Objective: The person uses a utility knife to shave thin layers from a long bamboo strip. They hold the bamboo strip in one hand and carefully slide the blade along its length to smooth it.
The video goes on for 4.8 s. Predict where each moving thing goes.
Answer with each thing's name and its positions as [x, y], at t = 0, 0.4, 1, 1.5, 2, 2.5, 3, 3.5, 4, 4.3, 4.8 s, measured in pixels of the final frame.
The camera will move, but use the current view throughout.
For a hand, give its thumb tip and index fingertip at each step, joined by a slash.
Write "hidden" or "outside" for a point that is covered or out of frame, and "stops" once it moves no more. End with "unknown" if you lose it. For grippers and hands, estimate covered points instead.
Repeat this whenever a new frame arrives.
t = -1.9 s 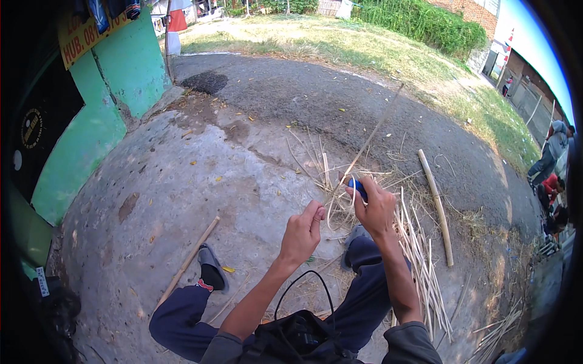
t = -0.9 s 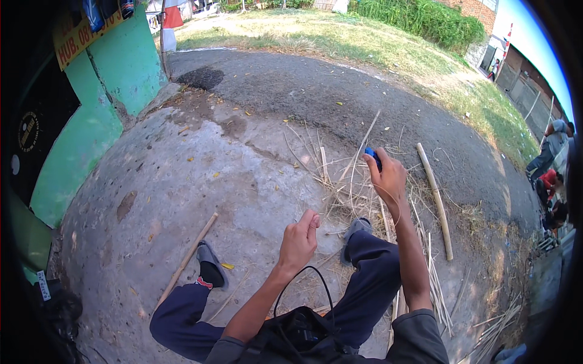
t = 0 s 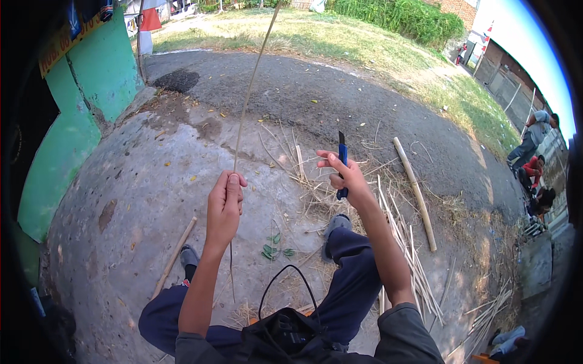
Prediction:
long thin bamboo strip: [240, 132] [274, 139] [291, 157] [282, 157] [293, 166] [265, 147] [263, 149] [261, 148] [263, 147] [263, 150] [276, 153]
blue utility knife: [343, 162] [298, 151] [345, 118] [322, 151] [316, 167] [266, 218] [262, 217] [263, 217] [261, 219] [263, 215] [276, 202]
left hand: [234, 176]/[244, 188] [258, 194]/[264, 192] [248, 233]/[255, 233] [249, 229]/[255, 230] [261, 239]/[266, 236] [248, 232]/[257, 237] [244, 232]/[250, 235] [243, 233]/[249, 236] [245, 233]/[250, 234] [245, 233]/[250, 236] [251, 236]/[256, 236]
right hand: [332, 156]/[320, 154] [270, 147]/[265, 145] [330, 100]/[326, 92] [304, 141]/[304, 131] [295, 157]/[293, 153] [259, 225]/[266, 215] [255, 225]/[262, 214] [255, 223]/[262, 213] [255, 226]/[262, 214] [254, 222]/[264, 211] [265, 207]/[275, 198]

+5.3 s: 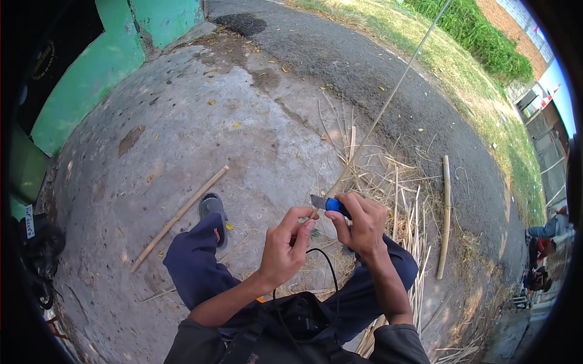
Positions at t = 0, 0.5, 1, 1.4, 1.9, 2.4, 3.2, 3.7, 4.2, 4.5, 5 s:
long thin bamboo strip: [368, 135] [367, 138] [368, 144] [354, 145] [349, 141] [352, 142] [346, 142] [363, 148] [354, 142] stops
blue utility knife: [335, 207] [415, 172] [360, 196] [353, 200] [326, 215] [328, 210] [320, 218] [354, 191] [324, 216] [337, 200] [325, 216]
left hand: [312, 223]/[313, 217] [315, 229]/[317, 230] [316, 226]/[321, 230] [314, 220]/[320, 225] [308, 222]/[312, 232] [309, 222]/[311, 230] [306, 225]/[310, 231] [313, 233]/[314, 238] [306, 224]/[306, 230] [307, 227]/[311, 228] [307, 223]/[306, 226]
right hand: [322, 213]/[337, 202] [413, 172]/[403, 173] [329, 201]/[327, 198] [329, 202]/[323, 193] [317, 221]/[327, 210] [317, 218]/[329, 209] [311, 227]/[322, 217] [341, 194]/[352, 192] [314, 224]/[327, 215] [327, 205]/[339, 201] [316, 223]/[327, 212]

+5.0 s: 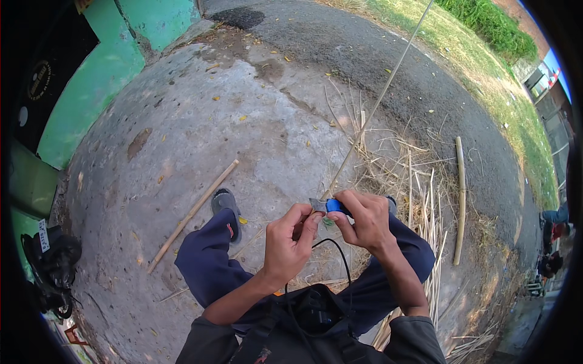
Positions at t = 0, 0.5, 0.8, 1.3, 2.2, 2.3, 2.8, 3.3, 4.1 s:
long thin bamboo strip: [363, 127] [362, 127] [366, 123] [377, 115] [379, 176] [376, 177] [286, 147] [320, 133] [350, 119]
blue utility knife: [335, 207] [334, 205] [344, 194] [347, 192] [433, 144] [447, 139] [393, 175] [388, 165] [333, 199]
left hand: [316, 215]/[316, 218] [314, 214]/[313, 214] [316, 214]/[318, 210] [315, 214]/[315, 208] [297, 246]/[296, 243] [284, 250]/[283, 246] [258, 209]/[263, 212] [289, 191]/[298, 198] [314, 204]/[320, 215]
right hand: [325, 215]/[337, 202] [323, 212]/[337, 201] [332, 201]/[346, 192] [334, 198]/[350, 189] [429, 140]/[428, 144] [447, 137]/[440, 142] [384, 181]/[399, 175] [383, 162]/[391, 164] [325, 207]/[330, 192]

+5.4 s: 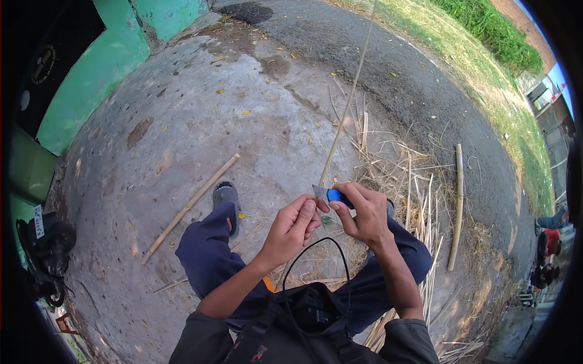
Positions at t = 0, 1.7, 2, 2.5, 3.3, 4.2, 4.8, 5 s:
long thin bamboo strip: [343, 118] [345, 123] [346, 126] [346, 126] [382, 151] [373, 166] [341, 173] [357, 175]
blue utility knife: [337, 197] [329, 202] [333, 195] [335, 192] [393, 158] [429, 150] [459, 156] [457, 157]
left hand: [313, 200]/[324, 214] [314, 207]/[319, 218] [315, 209]/[317, 220] [314, 207]/[317, 214] [317, 230]/[318, 235] [280, 238]/[279, 237] [255, 246]/[255, 246] [265, 243]/[264, 243]
right hand: [330, 202]/[337, 190] [324, 208]/[331, 197] [326, 203]/[335, 192] [325, 201]/[338, 189] [388, 157]/[395, 153] [425, 147]/[431, 146] [455, 149]/[451, 153] [438, 143]/[446, 138]

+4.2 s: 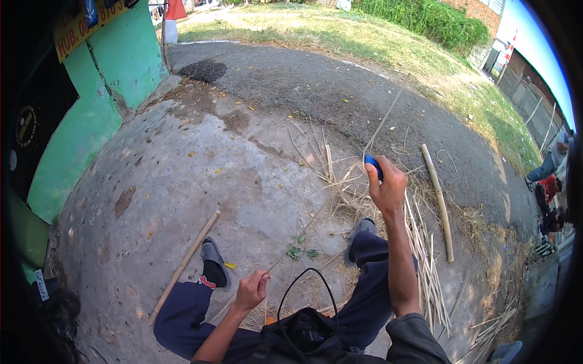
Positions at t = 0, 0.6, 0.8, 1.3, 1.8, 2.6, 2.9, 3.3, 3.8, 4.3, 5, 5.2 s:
long thin bamboo strip: [332, 194] [310, 207] [325, 206] [334, 208] [331, 210] [256, 192] [253, 179] [293, 156] [309, 148] [315, 152] [313, 142] [315, 141]
blue utility knife: [373, 165] [408, 159] [404, 161] [400, 166] [398, 167] [407, 166] [371, 175] [329, 194] [306, 219] [312, 214] [308, 219] [312, 214]
left hand: [266, 275]/[266, 275] [248, 289]/[248, 288] [256, 283]/[256, 284] [260, 286]/[260, 285] [260, 286]/[260, 285] [242, 264]/[245, 267] [250, 230]/[257, 235] [278, 221]/[286, 230] [289, 228]/[295, 232] [292, 232]/[296, 235] stops
right hand: [367, 164]/[373, 161] [401, 154]/[401, 158] [380, 156]/[389, 148] [378, 160]/[381, 157] [376, 163]/[377, 166] [391, 166]/[395, 164] [356, 178]/[364, 175] [332, 195]/[335, 189] [301, 228]/[310, 212] [307, 221]/[317, 210] [305, 226]/[316, 215] [307, 222]/[317, 212]

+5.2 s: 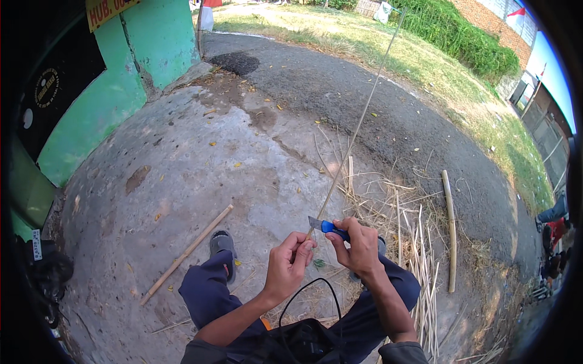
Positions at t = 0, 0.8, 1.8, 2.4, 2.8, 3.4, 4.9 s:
long thin bamboo strip: [347, 155] [360, 157] [343, 144] [354, 157] [378, 184] [374, 196] [303, 192]
blue utility knife: [332, 228] [342, 228] [329, 230] [343, 220] [386, 199] [403, 191] [443, 194]
left hand: [310, 243]/[313, 247] [312, 251]/[316, 259] [307, 245]/[311, 253] [310, 248]/[312, 254] [316, 264]/[316, 267] [289, 275]/[289, 274] [260, 258]/[261, 262]
right hand: [326, 235]/[337, 228] [335, 234]/[347, 224] [323, 236]/[334, 227] [336, 224]/[348, 218] [381, 200]/[390, 200] [398, 190]/[406, 194] [425, 193]/[430, 186]

